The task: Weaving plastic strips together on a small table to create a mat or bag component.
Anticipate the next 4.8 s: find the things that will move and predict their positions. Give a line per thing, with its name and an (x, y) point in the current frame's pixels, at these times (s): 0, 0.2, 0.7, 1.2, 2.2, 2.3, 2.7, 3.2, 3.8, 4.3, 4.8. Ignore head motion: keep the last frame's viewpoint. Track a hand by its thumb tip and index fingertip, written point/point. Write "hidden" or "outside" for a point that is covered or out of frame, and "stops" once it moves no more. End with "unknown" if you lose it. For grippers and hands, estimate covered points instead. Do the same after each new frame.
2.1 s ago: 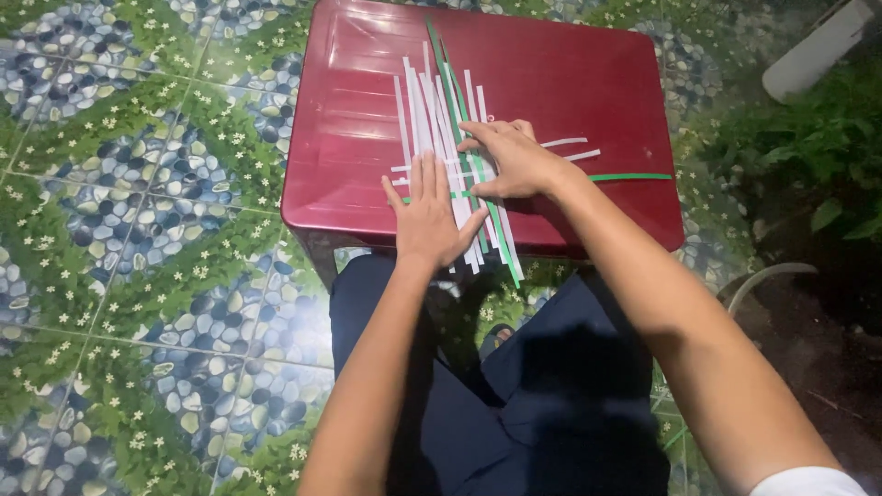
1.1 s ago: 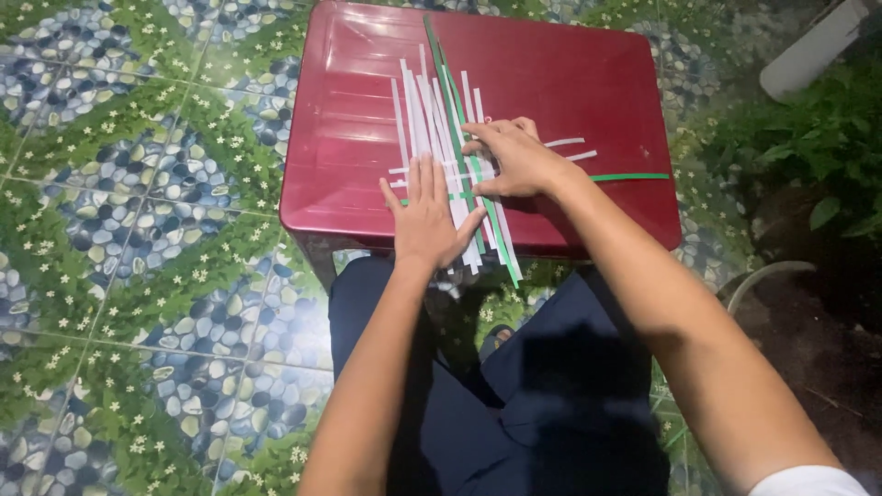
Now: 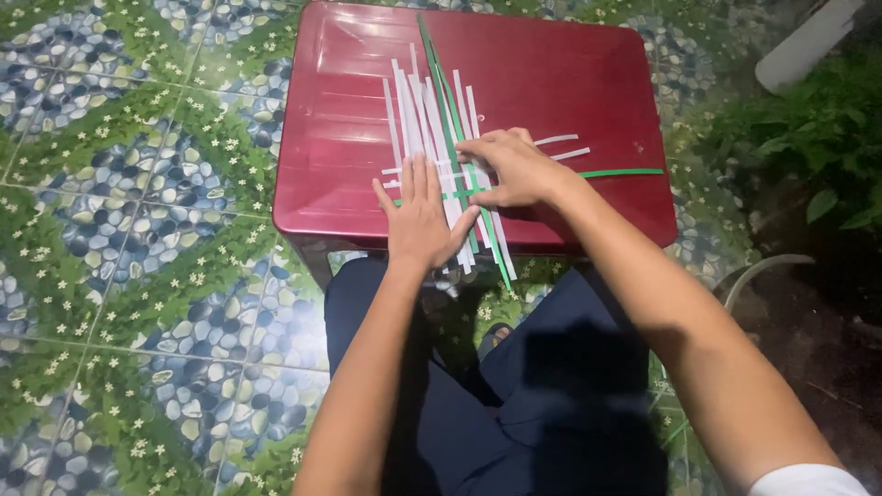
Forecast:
right hand: (473, 205)/(457, 150) (474, 200)/(455, 141) (480, 211)/(458, 160) (477, 208)/(459, 171) (469, 206)/(460, 129) (469, 204)/(462, 129) (474, 199)/(465, 139) (474, 192)/(467, 162) stops

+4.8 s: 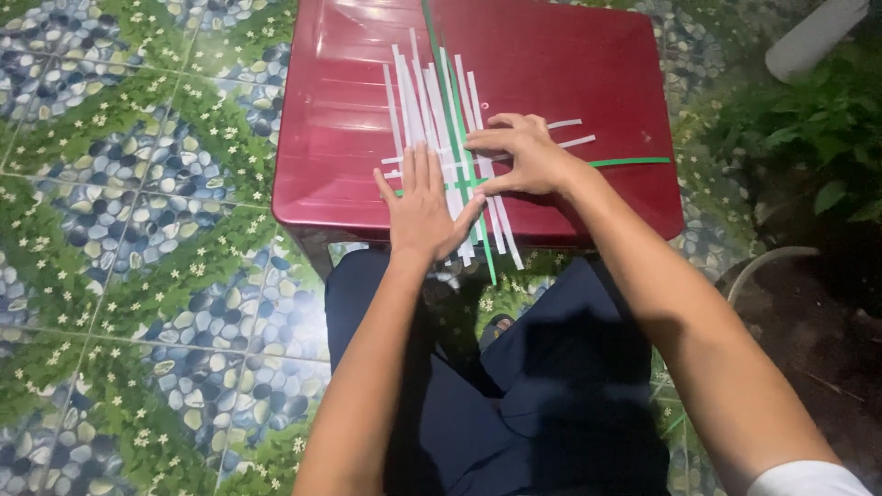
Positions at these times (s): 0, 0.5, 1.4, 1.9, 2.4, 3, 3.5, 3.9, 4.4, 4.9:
right hand: (480, 197)/(468, 147) (491, 191)/(483, 138) (486, 185)/(481, 164) (494, 179)/(480, 170) (508, 167)/(490, 154) (488, 179)/(481, 154) (489, 184)/(485, 175) stops

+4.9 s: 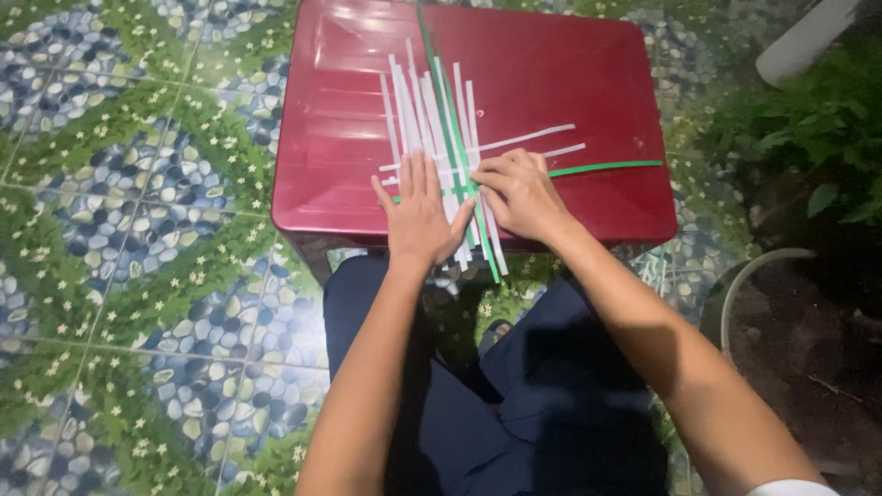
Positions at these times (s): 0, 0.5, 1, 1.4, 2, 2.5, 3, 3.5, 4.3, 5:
white plastic strip: hidden hidden hidden hidden hidden hidden hidden hidden (669, 336) (615, 230)
left hand: (476, 202)/(430, 159) (475, 201)/(430, 159) (476, 198)/(430, 157) (475, 201)/(430, 156) (433, 171)/(392, 114) (370, 305)/(369, 277) (418, 318)/(387, 273) (411, 313)/(379, 271) (402, 330)/(368, 289) (398, 288)/(373, 247)
right hand: (482, 190)/(475, 181) (483, 189)/(476, 181) (544, 169)/(535, 149) (548, 190)/(547, 159) (680, 254)/(691, 232) (616, 390)/(619, 375) (587, 371)/(585, 363) (604, 348)/(599, 347) (646, 350)/(642, 353) (632, 253)/(623, 242)

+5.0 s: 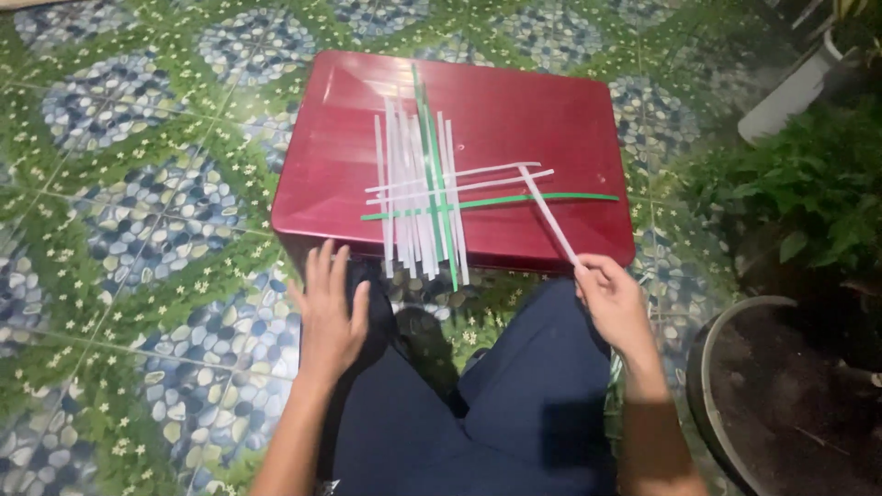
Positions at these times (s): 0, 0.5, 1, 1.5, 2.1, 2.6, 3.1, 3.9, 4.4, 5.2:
white plastic strip: (568, 251) (535, 187) (544, 175) (543, 167) (536, 160) (534, 156) (523, 164) (535, 172) (518, 159) (508, 167)
left hand: (366, 285)/(347, 247) (445, 185)/(437, 141) (455, 199)/(446, 169) stops
right hand: (583, 272)/(576, 263) (524, 183)/(519, 175) (522, 169)/(514, 163) (514, 162)/(508, 156) (489, 148)/(489, 149) (492, 144)/(488, 141) (488, 154)/(479, 152) (500, 162)/(493, 160) (487, 141)/(480, 141) (468, 142)/(465, 142)

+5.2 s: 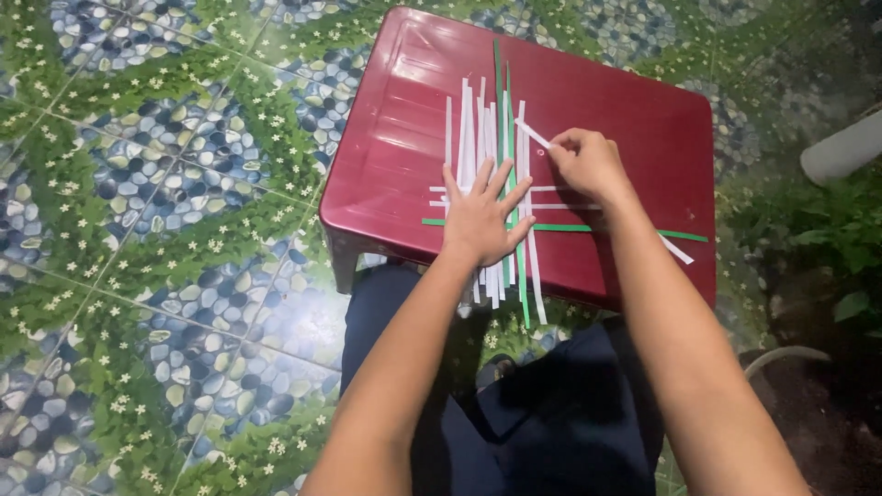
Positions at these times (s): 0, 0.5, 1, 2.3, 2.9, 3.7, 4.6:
white plastic strip: (601, 187) (569, 175) (558, 168) (636, 174) (624, 188) (622, 190) (598, 167)
right hand: (560, 150)/(553, 147) (527, 130)/(528, 121) (524, 119)/(528, 121) (554, 155)/(540, 152) (545, 160)/(536, 154) (540, 152)/(529, 148) (531, 132)/(525, 133)

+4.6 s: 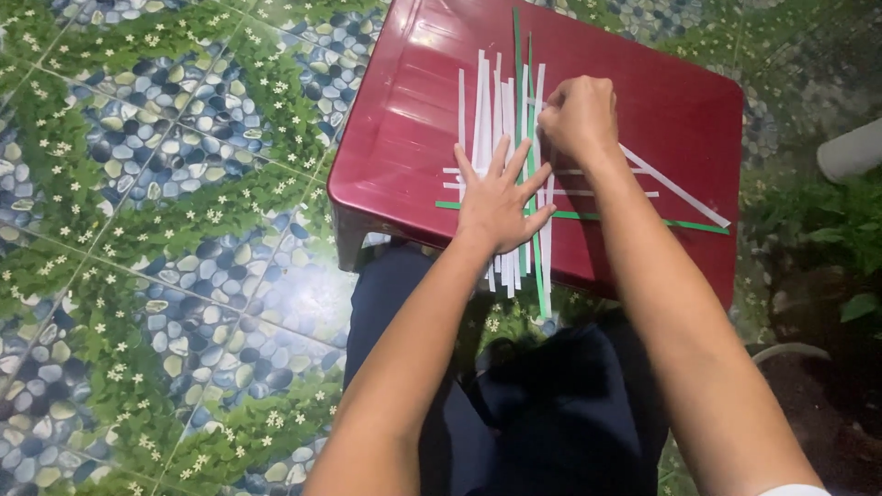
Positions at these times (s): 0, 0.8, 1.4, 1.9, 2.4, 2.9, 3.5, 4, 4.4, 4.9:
white plastic strip: (627, 153) (626, 148) (624, 168) (646, 164) (646, 159) (625, 165) (631, 170) (640, 169) (642, 166) (595, 161)
right hand: (558, 111)/(550, 112) (549, 112)/(547, 121) (549, 131)/(547, 130) (549, 134)/(546, 135) (553, 133)/(549, 137) (553, 136)/(546, 140) (539, 147)/(537, 148) (546, 149)/(539, 151) (542, 152)/(537, 150) (568, 155)/(560, 159)

